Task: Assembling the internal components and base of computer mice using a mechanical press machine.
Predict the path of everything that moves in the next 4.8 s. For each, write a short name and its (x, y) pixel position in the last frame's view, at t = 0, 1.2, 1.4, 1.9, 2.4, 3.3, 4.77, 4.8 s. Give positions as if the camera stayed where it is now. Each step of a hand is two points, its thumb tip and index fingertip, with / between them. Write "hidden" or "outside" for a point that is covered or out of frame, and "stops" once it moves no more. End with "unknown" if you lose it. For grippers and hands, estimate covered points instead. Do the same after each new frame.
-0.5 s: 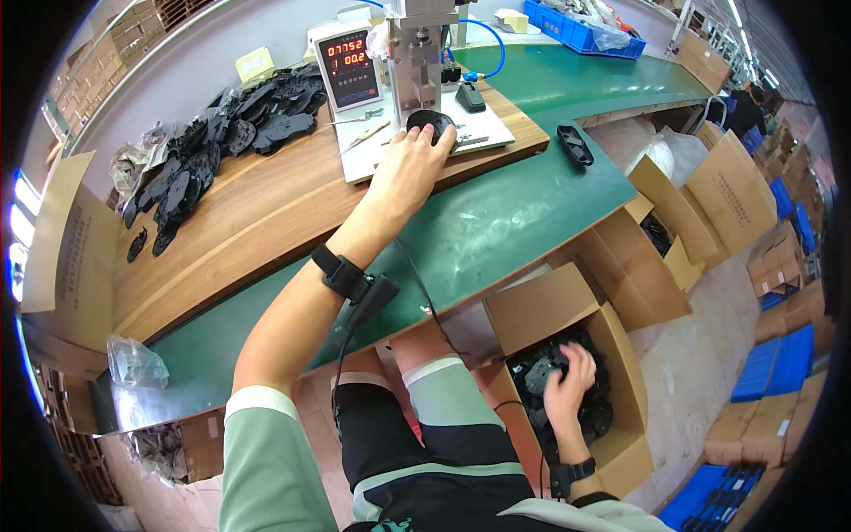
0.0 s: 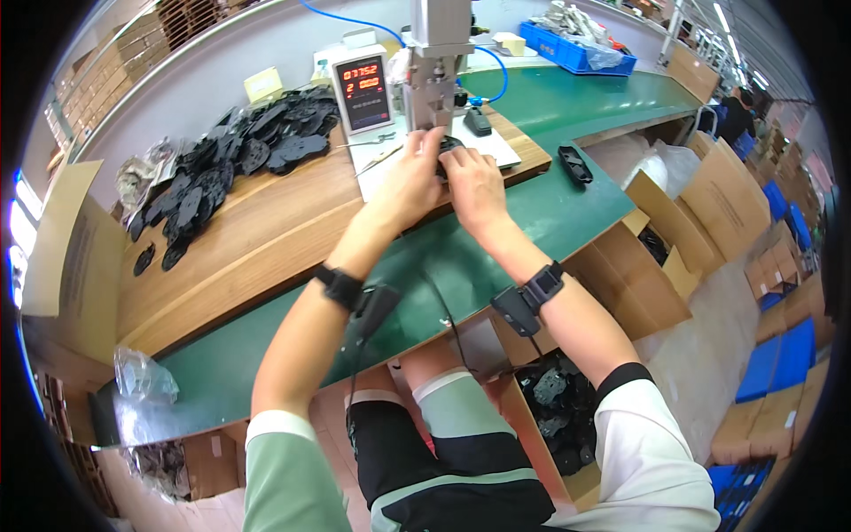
black plastic mouse base: (448, 150) (438, 151) (439, 151) (449, 144) (542, 132) (499, 107) stops
left hand: (431, 179)/(438, 129) (269, 222)/(270, 229) (274, 222)/(274, 231) (279, 224)/(278, 231) (281, 221)/(280, 229) (282, 225)/(281, 230) (275, 221)/(274, 230) (275, 221)/(274, 230)
right hand: (452, 171)/(447, 160) (454, 174)/(445, 167) (455, 175)/(446, 168) (465, 154)/(458, 130) (525, 125)/(534, 101) (480, 92)/(511, 75) (476, 120)/(491, 95) (476, 120)/(490, 96)

